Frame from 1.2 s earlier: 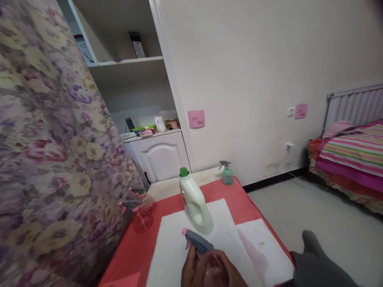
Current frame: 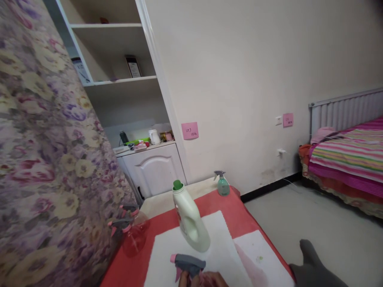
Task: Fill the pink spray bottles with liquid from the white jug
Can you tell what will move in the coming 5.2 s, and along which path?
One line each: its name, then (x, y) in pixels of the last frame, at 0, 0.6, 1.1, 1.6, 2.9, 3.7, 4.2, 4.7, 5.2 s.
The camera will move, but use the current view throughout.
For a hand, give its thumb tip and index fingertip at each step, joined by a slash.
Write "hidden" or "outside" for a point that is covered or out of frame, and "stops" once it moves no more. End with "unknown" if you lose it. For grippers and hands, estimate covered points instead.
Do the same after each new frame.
grey and pink spray head with tube: hidden hidden (190, 268) (187, 270) (183, 265) (151, 275) (157, 264) (154, 281) (152, 282)

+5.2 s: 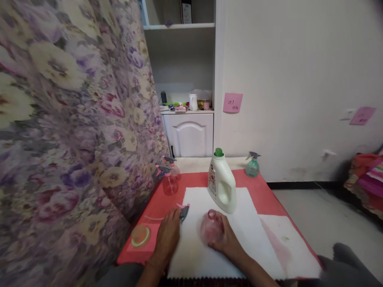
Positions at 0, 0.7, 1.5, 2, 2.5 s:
translucent pink spray bottle body: (212, 228) (206, 221) (209, 219) (208, 217) (207, 216)
white jug with green spout: (221, 183) (221, 183) (220, 184) (236, 187) (261, 213)
right hand: (211, 245)/(214, 214) (236, 217)/(238, 209) (222, 185)/(227, 190) (240, 185)/(248, 193) (262, 202)/(264, 202)

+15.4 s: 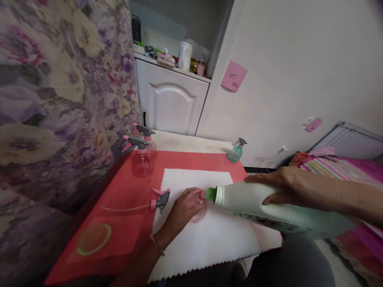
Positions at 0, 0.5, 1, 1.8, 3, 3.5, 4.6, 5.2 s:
translucent pink spray bottle body: (197, 206) (198, 206) (197, 206) (196, 207) (212, 221) (211, 220) (214, 220) (214, 222)
grey and pink spray head with tube: (162, 200) (162, 200) (162, 200) (162, 200) (162, 200) (162, 199) (237, 182) (226, 198)
white jug with green spout: (274, 207) (273, 210) (236, 185) (207, 165) stops
left hand: (203, 204)/(204, 192) (203, 204)/(204, 192) (201, 204)/(202, 191) (194, 222)/(195, 190) (156, 192)/(160, 193) (153, 206)/(163, 201) (253, 196)/(235, 183) (234, 207)/(224, 196)

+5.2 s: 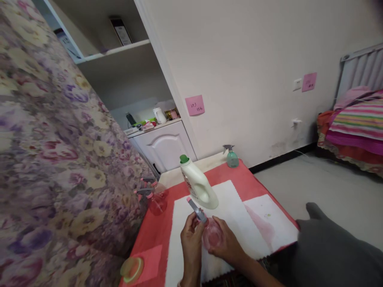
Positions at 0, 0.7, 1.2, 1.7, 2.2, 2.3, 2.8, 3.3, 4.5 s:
left hand: (204, 219)/(200, 211) (205, 222)/(204, 214) (205, 223)/(205, 213) (206, 226)/(205, 215) (204, 224)/(205, 213) (205, 224)/(205, 213) (204, 225)/(204, 215) (205, 229)/(204, 215) (207, 228)/(203, 217)
right hand: (213, 250)/(213, 218) (212, 251)/(213, 219) (211, 251)/(214, 219) (211, 251)/(214, 219) (211, 251)/(212, 218) (211, 251)/(212, 218) (211, 250)/(212, 219) (208, 228)/(203, 215) (208, 226)/(201, 219)

